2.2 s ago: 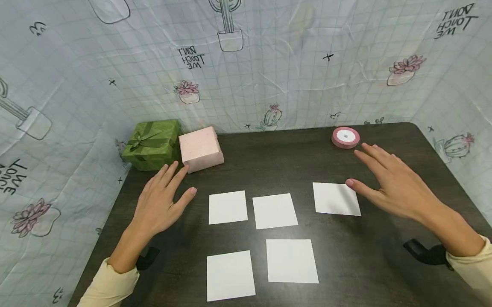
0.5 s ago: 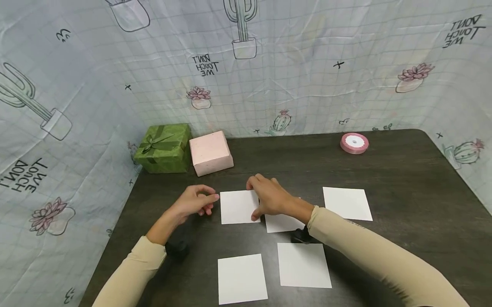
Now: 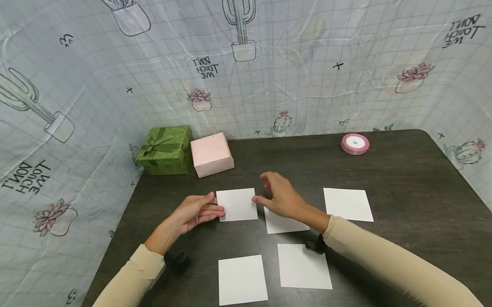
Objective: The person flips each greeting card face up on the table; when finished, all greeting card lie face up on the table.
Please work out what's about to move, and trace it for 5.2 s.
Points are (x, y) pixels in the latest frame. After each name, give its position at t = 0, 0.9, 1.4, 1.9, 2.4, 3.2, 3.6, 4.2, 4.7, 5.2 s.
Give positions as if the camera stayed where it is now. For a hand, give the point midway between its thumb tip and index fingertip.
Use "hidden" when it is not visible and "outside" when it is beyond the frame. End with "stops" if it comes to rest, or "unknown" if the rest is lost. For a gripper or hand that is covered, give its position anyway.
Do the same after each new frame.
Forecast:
blue and white greeting card: (283, 222) (283, 222) (283, 222) (283, 222) (290, 218) (290, 216) (291, 210) (290, 209) (293, 199) (292, 210)
left hand: (226, 197) (225, 202) (228, 209) (245, 201) (279, 209) (280, 217) (275, 199) (278, 206) (278, 198) (286, 210)
right hand: (263, 193) (253, 200) (252, 209) (277, 189) (311, 203) (306, 214) (308, 208) (318, 205) (317, 194) (312, 203)

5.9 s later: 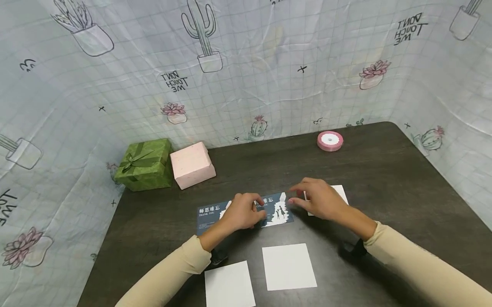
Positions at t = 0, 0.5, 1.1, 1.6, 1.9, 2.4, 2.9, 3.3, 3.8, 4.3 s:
blue and white greeting card: (329, 199) (329, 199) (332, 202) (332, 202) (332, 201) (335, 204) (338, 189) (337, 197) (336, 203) (329, 202)
left hand: (274, 209) (309, 204) (322, 207) (323, 204) (322, 191) (324, 198) (323, 189) (326, 199) (325, 206) (306, 207)
right hand: (299, 197) (345, 197) (346, 202) (346, 202) (347, 200) (358, 191) (368, 182) (355, 192) (351, 195) (331, 193)

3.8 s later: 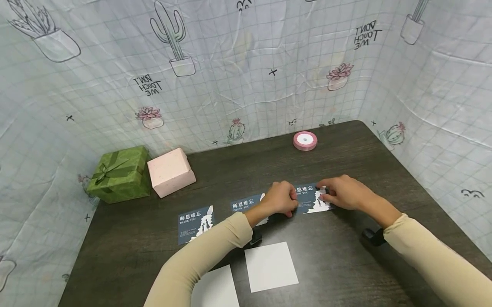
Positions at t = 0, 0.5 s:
left hand: (302, 203) (283, 204)
right hand: (325, 191) (306, 190)

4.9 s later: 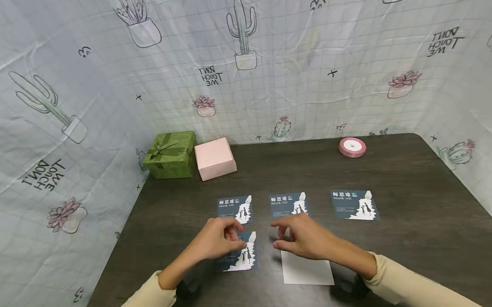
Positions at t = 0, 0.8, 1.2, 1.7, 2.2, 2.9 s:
blue and white greeting card: (307, 266) (309, 261) (309, 260) (310, 252) (312, 252) (305, 240)
left hand: (253, 239) (292, 254) (294, 257) (292, 236) (290, 242) (285, 235)
right hand: (279, 235) (320, 252) (322, 257) (322, 250) (323, 247) (332, 235)

